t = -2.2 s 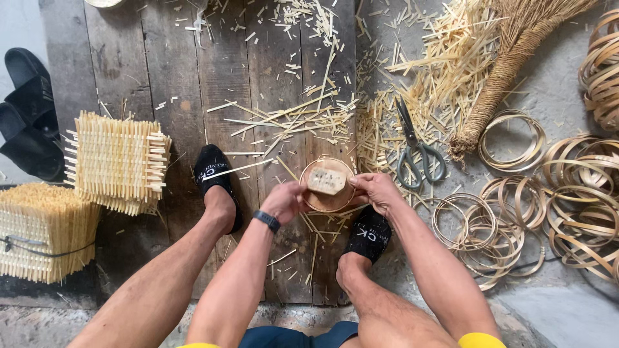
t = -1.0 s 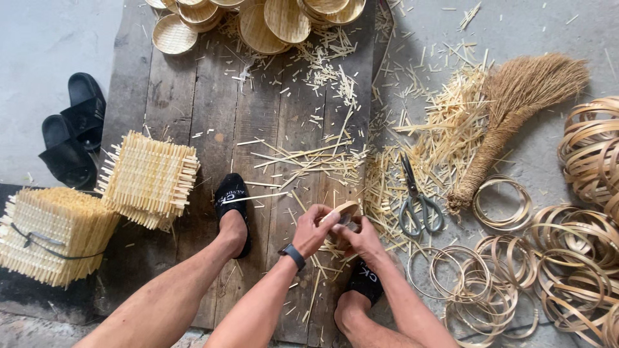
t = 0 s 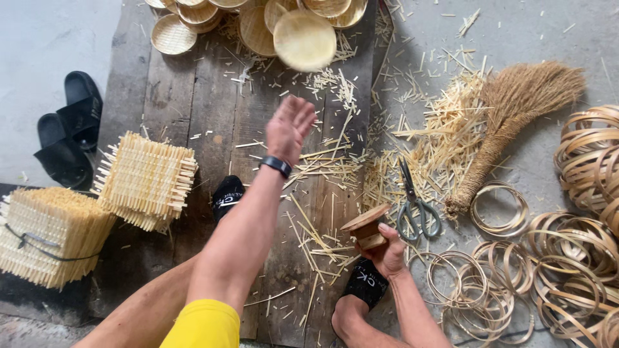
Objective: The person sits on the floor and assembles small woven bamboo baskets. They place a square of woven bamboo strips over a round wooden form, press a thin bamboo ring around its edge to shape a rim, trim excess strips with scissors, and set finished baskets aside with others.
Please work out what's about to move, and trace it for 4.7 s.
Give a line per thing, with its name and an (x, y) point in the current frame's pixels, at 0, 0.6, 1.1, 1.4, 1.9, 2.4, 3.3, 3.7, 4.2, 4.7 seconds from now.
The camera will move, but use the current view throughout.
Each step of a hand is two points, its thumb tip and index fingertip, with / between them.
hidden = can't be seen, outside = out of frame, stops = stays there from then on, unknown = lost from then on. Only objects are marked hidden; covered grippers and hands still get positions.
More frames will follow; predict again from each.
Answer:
round wooden form with block handle: (367, 225) (327, 210) (322, 205) (324, 205) (326, 200) stops
small round woven bamboo basket: (305, 41) hidden hidden hidden hidden hidden (255, 1) (252, 82) (331, 220) (338, 219)
square woven bamboo mat: hidden hidden hidden hidden hidden (226, 144) (211, 176) stops
square woven bamboo mat: (147, 176) (147, 176) (147, 176) (146, 168) (151, 172) (154, 138) (150, 145) stops
left hand: (289, 97)/(298, 96) (313, 197)/(307, 187) (193, 182)/(184, 176) (186, 197)/(182, 184) (140, 174)/(144, 168) (233, 183)/(237, 176) (232, 14)/(231, 14) (223, 74)/(226, 69) (320, 200)/(315, 188) (308, 201)/(315, 204)
right hand: (383, 226)/(362, 222) (345, 215)/(342, 210) (342, 219)/(338, 218) (344, 223)/(339, 222) (350, 227)/(342, 229) (367, 219)/(358, 217) (405, 294)/(400, 296) (400, 242)/(393, 237) (354, 208)/(354, 200) (356, 210)/(363, 207)

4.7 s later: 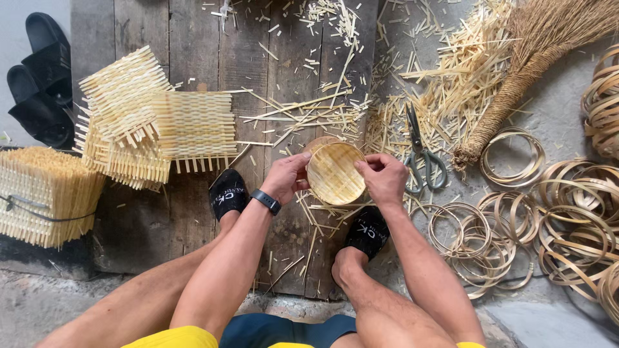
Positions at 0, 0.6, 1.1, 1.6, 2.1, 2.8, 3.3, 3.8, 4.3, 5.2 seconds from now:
small round woven bamboo basket: (337, 174) (325, 152) (325, 162) (329, 162) (324, 169) (317, 170) stops
thin bamboo ring: (360, 159) (388, 186) (394, 170) (384, 156) (384, 156) (384, 156) (397, 141) (368, 207) (350, 234) (329, 172)
left hand: (307, 155)/(315, 158) (293, 144)/(298, 142) (349, 199)/(347, 189) (301, 166)/(295, 161) (297, 174)/(293, 171) (286, 172)/(268, 163) (332, 168)/(327, 154) (345, 171)/(356, 182) (330, 112)/(325, 180) (300, 126)/(300, 148)
right hand: (359, 163)/(366, 160) (391, 167)/(396, 173) (396, 173)/(411, 168) (354, 167)/(359, 159) (343, 177)/(349, 174) (392, 175)/(393, 181) (422, 163)/(421, 158) (376, 199)/(381, 173) (345, 186)/(343, 179) (374, 129)/(365, 153)

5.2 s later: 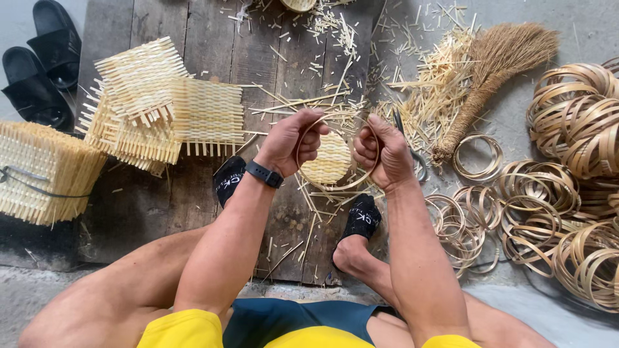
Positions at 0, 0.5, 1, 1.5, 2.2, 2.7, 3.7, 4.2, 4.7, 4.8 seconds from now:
thin bamboo ring: (338, 153) (332, 153) (321, 164) (317, 163) (321, 163) (324, 165) stops
left hand: (316, 112)/(315, 129) (310, 114)/(306, 131) (298, 158)/(293, 160) (295, 158)/(290, 151) (300, 159)/(294, 155) (315, 145)/(312, 133) (326, 138)/(327, 134) (326, 141)/(325, 139) stops
right hand: (376, 116)/(369, 137) (364, 132)/(357, 148) (344, 164)/(348, 162) (340, 162)/(343, 159) (342, 161)/(346, 157) (343, 171)/(341, 181) (319, 185)/(317, 189) (317, 188)/(312, 197) (313, 187)/(306, 196) (315, 185)/(308, 192)

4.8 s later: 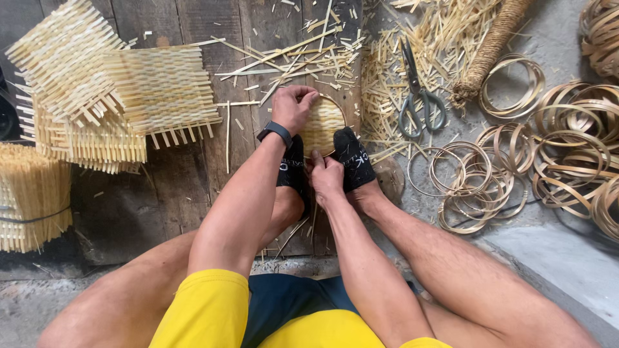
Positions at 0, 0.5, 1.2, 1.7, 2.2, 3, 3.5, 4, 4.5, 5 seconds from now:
round wooden form with block handle: hidden hidden (336, 123) (315, 117) (317, 117) (326, 126) (328, 127) (332, 124) (331, 124) (320, 122)
small round woven bamboo basket: (322, 125) (320, 127) (326, 97) hidden hidden (326, 153) (328, 153) (332, 154) (332, 152) (322, 150)
metal scissors: (417, 92) (417, 92) (417, 92) (410, 91) (408, 101) (410, 98) (410, 98) (406, 118) (378, 117) (404, 106)
left hand: (318, 91)/(316, 90) (318, 90)/(316, 91) (317, 105)/(320, 93) (317, 136)/(302, 97) (321, 122)/(312, 87) (302, 117)/(300, 118) (306, 133)/(302, 119) (313, 139)/(309, 135) (318, 146)/(303, 126) (303, 145)/(295, 129)
right hand: (312, 146)/(306, 154) (344, 110)/(345, 114) (451, 56)/(451, 63) (411, 123)/(423, 109) (401, 132)/(411, 122) (352, 117)/(353, 116) (378, 113)/(386, 109) (402, 145)/(410, 134) (383, 133)/(401, 125) (397, 121)/(415, 121)

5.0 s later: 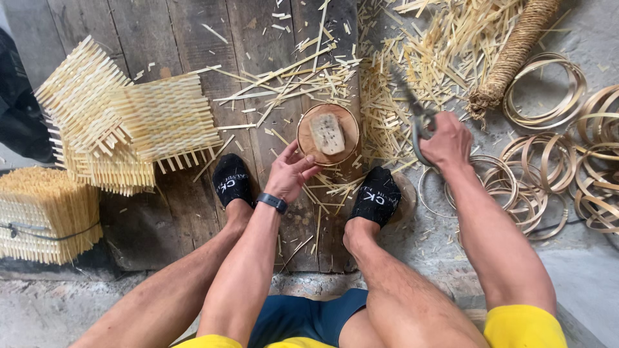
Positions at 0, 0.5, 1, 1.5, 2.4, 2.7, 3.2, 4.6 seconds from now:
round wooden form with block handle: (327, 134) (329, 141) (329, 154) (327, 151) (373, 130) (376, 150) (365, 168) (308, 128)
small round woven bamboo basket: (330, 162) (324, 117) (325, 131) (315, 128) (304, 147) (297, 136) (246, 40) outside
metal scissors: (419, 114) (434, 107) stops
square woven bamboo mat: (169, 119) (169, 119) (169, 119) (169, 119) (169, 119) (169, 119) (169, 119) (172, 105)
left hand: (309, 159)/(302, 141) (312, 161)/(304, 145) (306, 167)/(307, 147) (306, 161)/(308, 141) (270, 127)/(290, 128) (270, 119)/(280, 118) (217, 21)/(219, 19) (162, 114)/(143, 119)
right hand: (413, 129)/(433, 128) (333, 151)/(357, 122) (358, 139)/(356, 133) (338, 177)/(355, 119) (402, 126)/(371, 130) (406, 149)/(380, 148) (387, 165)/(370, 174) (330, 137)/(328, 136)

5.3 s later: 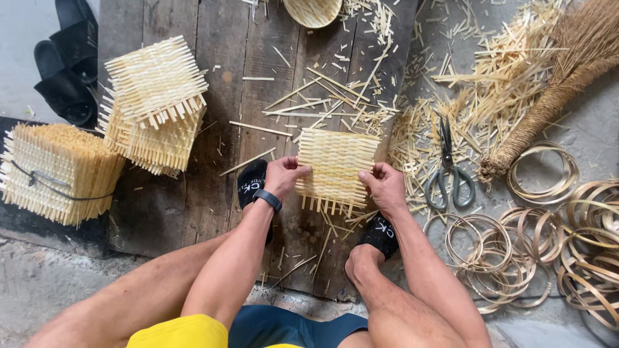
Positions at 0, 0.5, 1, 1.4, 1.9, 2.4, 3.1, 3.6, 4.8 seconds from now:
square woven bamboo mat: (336, 168) (337, 178) stops
small bunch of bamboo rings: (543, 174) (543, 174) (547, 185) (531, 202) (558, 263) (572, 285) hidden hidden hidden
thin bamboo ring: hidden hidden hidden hidden hidden (473, 236) (420, 255) (388, 262) (354, 196)
left hand: (311, 167)/(307, 162) (305, 177)/(298, 166) (272, 166)/(253, 151) (271, 161)/(258, 144) (321, 171)/(312, 154) (437, 230)/(444, 234) (405, 205)/(411, 210) (374, 165)/(384, 205) (339, 140)/(329, 152)
right hand: (360, 173)/(363, 172) (430, 173)/(434, 170) (512, 150)/(552, 154) (507, 196)/(504, 201) (508, 250)/(509, 254) (490, 275)/(473, 269) (433, 226)/(436, 212) (388, 226)/(388, 212) (394, 162)/(393, 192)

